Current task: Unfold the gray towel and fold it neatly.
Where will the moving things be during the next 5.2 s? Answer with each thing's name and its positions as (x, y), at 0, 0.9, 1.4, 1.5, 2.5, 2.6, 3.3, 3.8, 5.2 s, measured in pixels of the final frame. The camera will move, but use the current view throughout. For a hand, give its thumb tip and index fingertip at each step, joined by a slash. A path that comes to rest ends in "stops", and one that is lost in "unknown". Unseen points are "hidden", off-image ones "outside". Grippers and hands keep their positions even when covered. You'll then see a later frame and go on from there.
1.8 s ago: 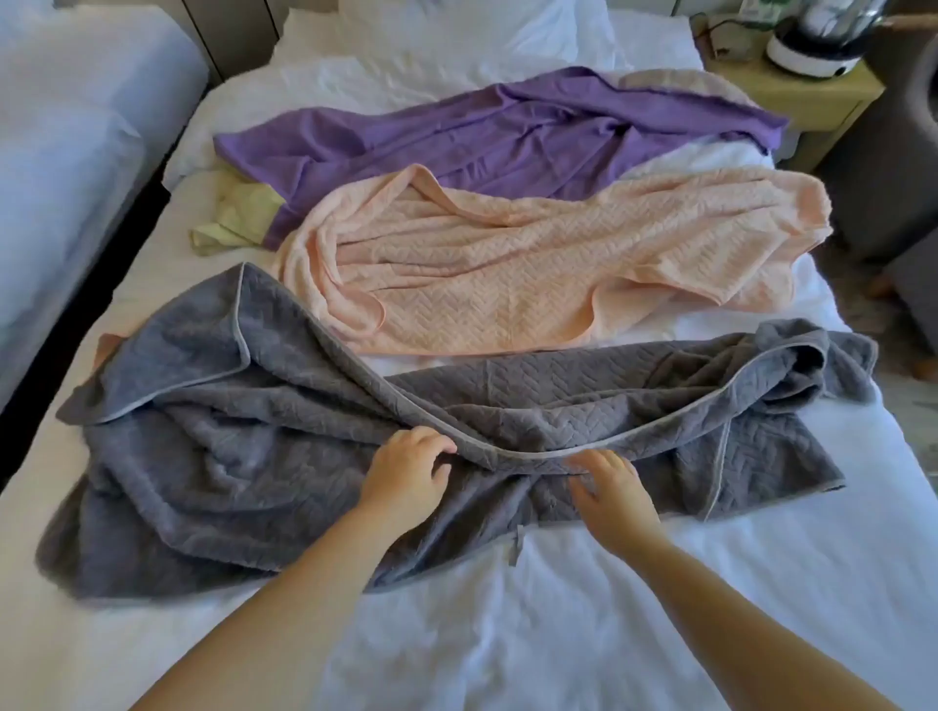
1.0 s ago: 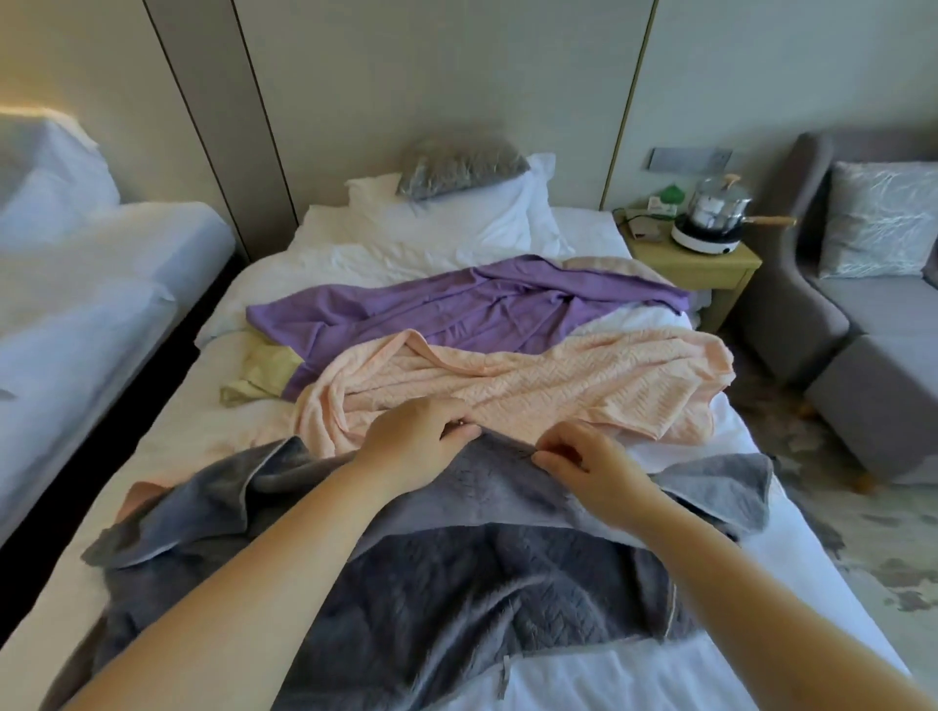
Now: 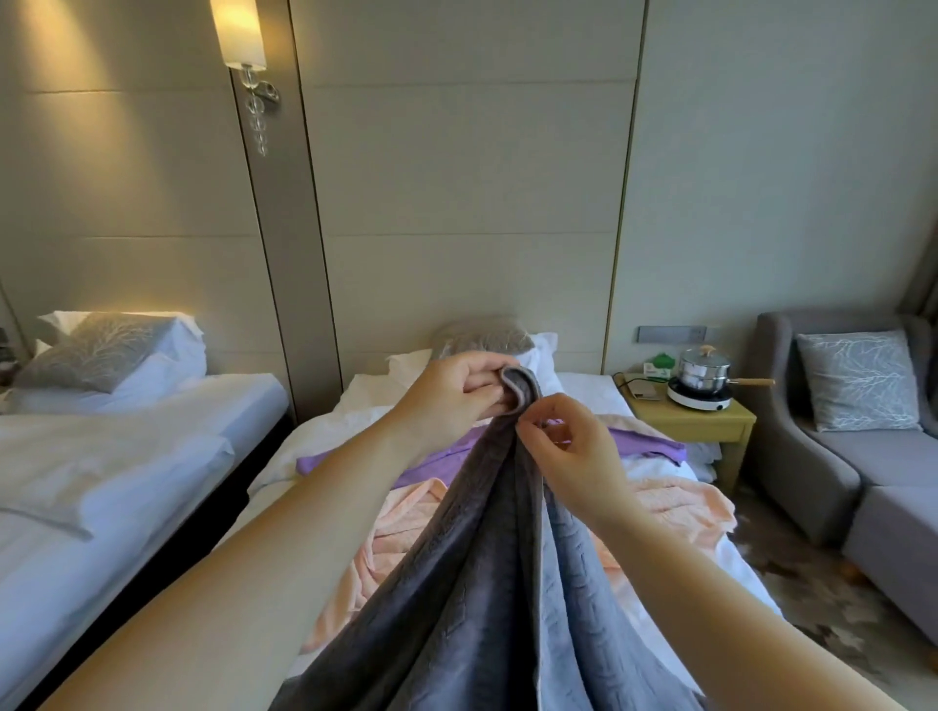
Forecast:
gray towel: (498, 586) (478, 541) (481, 557) (484, 549) (519, 524) (519, 537) (479, 527) (521, 563) (492, 539)
left hand: (496, 389)/(520, 367) (465, 350)/(480, 347) (489, 336)/(499, 332) (482, 326)/(492, 319) (528, 399)/(526, 340) (546, 391)/(541, 398) (464, 384)/(470, 371) (529, 417)/(542, 415) (450, 355)/(472, 349)
right hand: (520, 424)/(520, 427) (517, 411)/(496, 407) (470, 407)/(513, 408) (491, 401)/(514, 399) (546, 405)/(517, 408) (551, 408)/(519, 413) (581, 422)/(554, 416) (553, 459)/(552, 453) (570, 437)/(568, 439)

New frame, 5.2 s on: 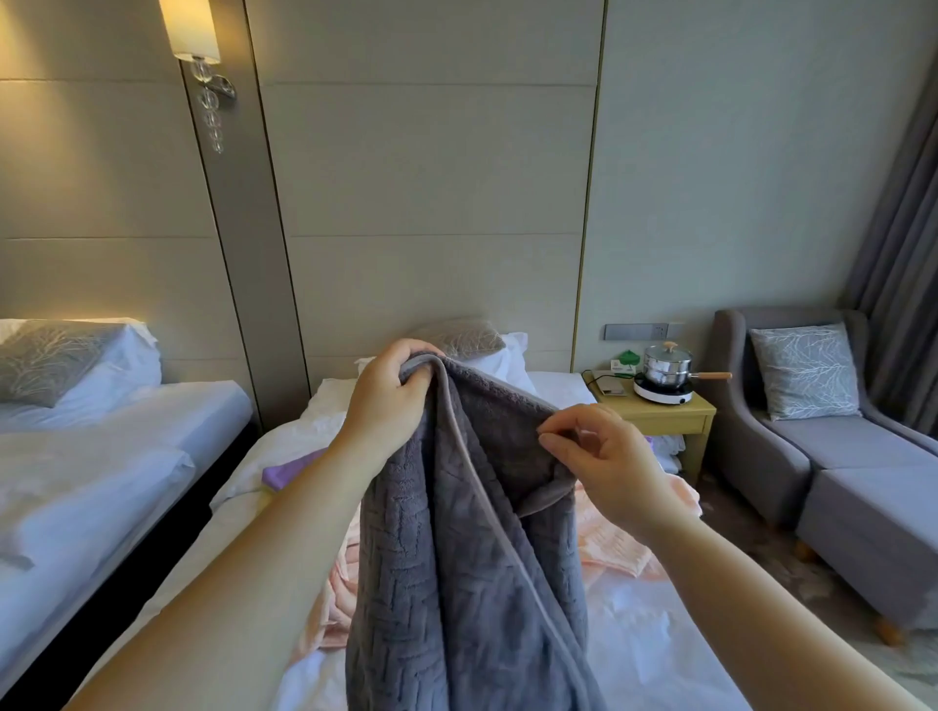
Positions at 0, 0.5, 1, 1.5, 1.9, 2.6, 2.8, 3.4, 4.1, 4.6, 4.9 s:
gray towel: (469, 545) (460, 543) (448, 520) (492, 581) (476, 561) (451, 548) (449, 549) (458, 545) (495, 594) (477, 590) (450, 567)
left hand: (422, 360)/(444, 352) (419, 341)/(437, 334) (373, 339)/(385, 331) (502, 455)/(490, 471) (486, 420)/(490, 426) (436, 394)/(445, 392) (444, 384)/(454, 379) (439, 435)/(440, 413) (513, 474)/(492, 474) (506, 455)/(511, 447) (475, 407)/(488, 405)
right hand: (544, 439)/(542, 441) (539, 488)/(507, 480) (526, 441)/(534, 453) (504, 470)/(512, 480) (527, 462)/(534, 465) (546, 451)/(552, 453) (515, 502)/(521, 470) (535, 415)/(531, 409) (518, 478)/(524, 464) (510, 466)/(523, 453) (498, 483)/(493, 474)

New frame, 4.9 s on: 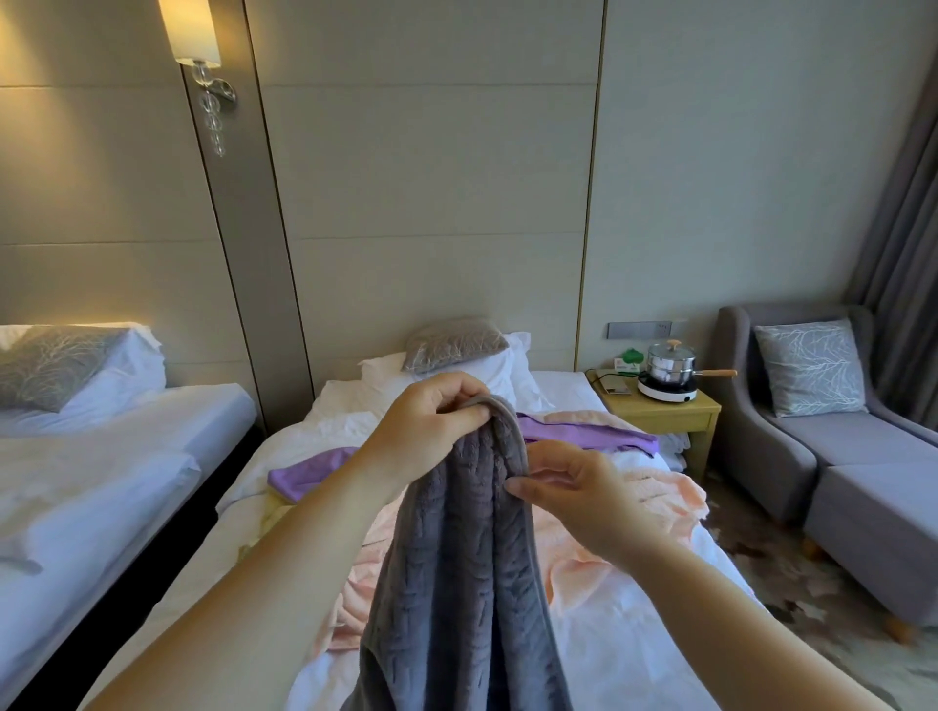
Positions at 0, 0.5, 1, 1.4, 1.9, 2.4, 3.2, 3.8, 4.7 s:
gray towel: (462, 569) (467, 562) (472, 560) (472, 574) (478, 624) (467, 617) (489, 578) (482, 563) (430, 551)
left hand: (484, 408)/(497, 406) (497, 388)/(478, 402) (479, 397)/(473, 393) (482, 425)/(472, 402) (498, 488)/(507, 455) (470, 487)/(478, 452) (438, 386)/(429, 375) (483, 372)/(479, 358) (402, 359)/(390, 360)
right hand: (508, 484)/(503, 475) (520, 436)/(526, 433) (529, 501)/(521, 488) (518, 480)/(519, 461) (524, 490)/(516, 506) (505, 466)/(513, 484) (621, 508)/(607, 488) (490, 511)/(515, 479) (466, 538)/(467, 530)

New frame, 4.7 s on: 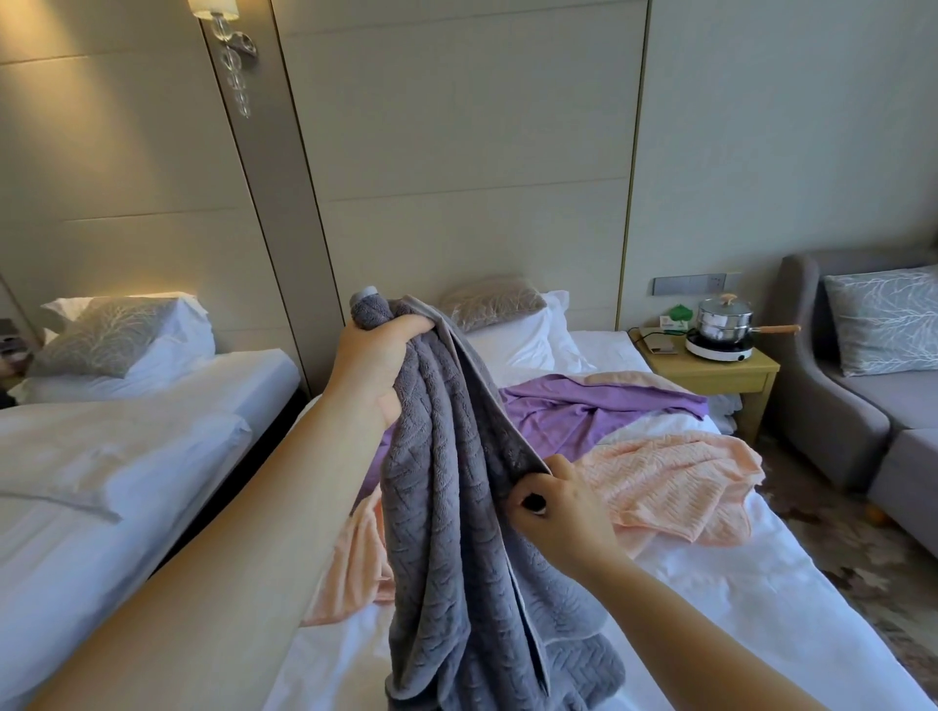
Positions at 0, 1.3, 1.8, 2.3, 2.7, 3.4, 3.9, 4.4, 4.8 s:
gray towel: (469, 520) (527, 599) (508, 565) (521, 545) (501, 559) (519, 676) outside (496, 449) (514, 301)
left hand: (434, 318)/(421, 320) (573, 467)/(575, 459) (514, 401)/(503, 405) (474, 356)/(463, 374) (496, 344)/(484, 359) (437, 573)/(413, 590) (419, 637)/(413, 638) (434, 319)/(431, 321) (389, 217)/(389, 211)
right hand: (507, 506)/(508, 498) (578, 457)/(571, 455) (625, 466)/(613, 460) (643, 456)/(622, 437) (496, 516)/(517, 499) (617, 630)/(599, 619) (613, 682)/(605, 681) (574, 335)/(569, 333) (627, 232)/(623, 224)

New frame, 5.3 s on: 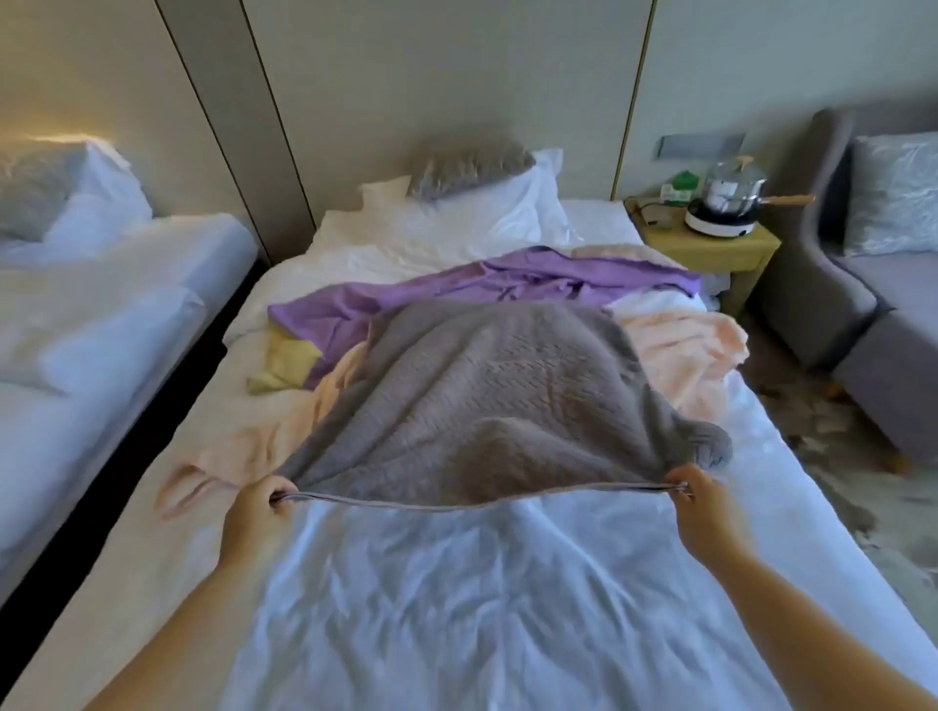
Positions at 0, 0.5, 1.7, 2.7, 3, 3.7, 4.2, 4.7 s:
gray towel: (498, 408) (479, 498) (528, 515) (492, 516) (459, 522) (462, 515) (473, 515) (500, 511)
left hand: (283, 510)/(297, 501) (276, 672)/(294, 655) outside (330, 641)/(311, 661) (261, 698)/(252, 705) outside/(390, 690) (536, 691)/(548, 683) outside
right hand: (677, 492)/(668, 486) (679, 676)/(671, 662) outside (401, 684)/(416, 654) outside/(351, 704) outside/(443, 699) outside outside

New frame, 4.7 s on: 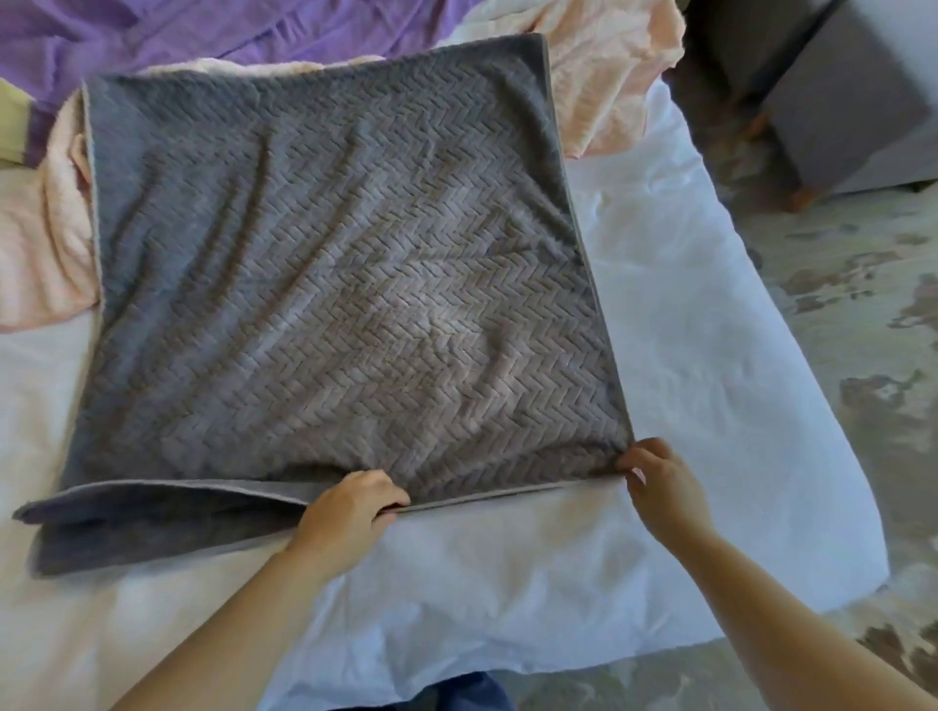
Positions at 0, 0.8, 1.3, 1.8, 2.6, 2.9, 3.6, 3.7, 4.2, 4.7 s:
gray towel: (344, 286) (350, 302) (339, 306) (279, 314) (484, 295) (486, 290) (473, 304) (470, 307) (470, 307) (463, 264)
left hand: (399, 506)/(410, 495) (282, 495)/(266, 477) (91, 521)/(92, 541) (62, 446)/(39, 461) (609, 480)/(603, 443) (469, 523)/(472, 472) (355, 560)/(363, 523) (366, 557)/(363, 523) (415, 359)/(392, 320) (386, 251)/(367, 232)
right hand: (633, 480)/(618, 472) (595, 449)/(612, 417) (298, 512)/(307, 461) (318, 468)/(333, 454) (614, 418)/(607, 436) (603, 430)/(603, 430) (607, 455)/(616, 459) (604, 449)/(621, 442) (543, 312)/(563, 289) (487, 199)/(487, 192)

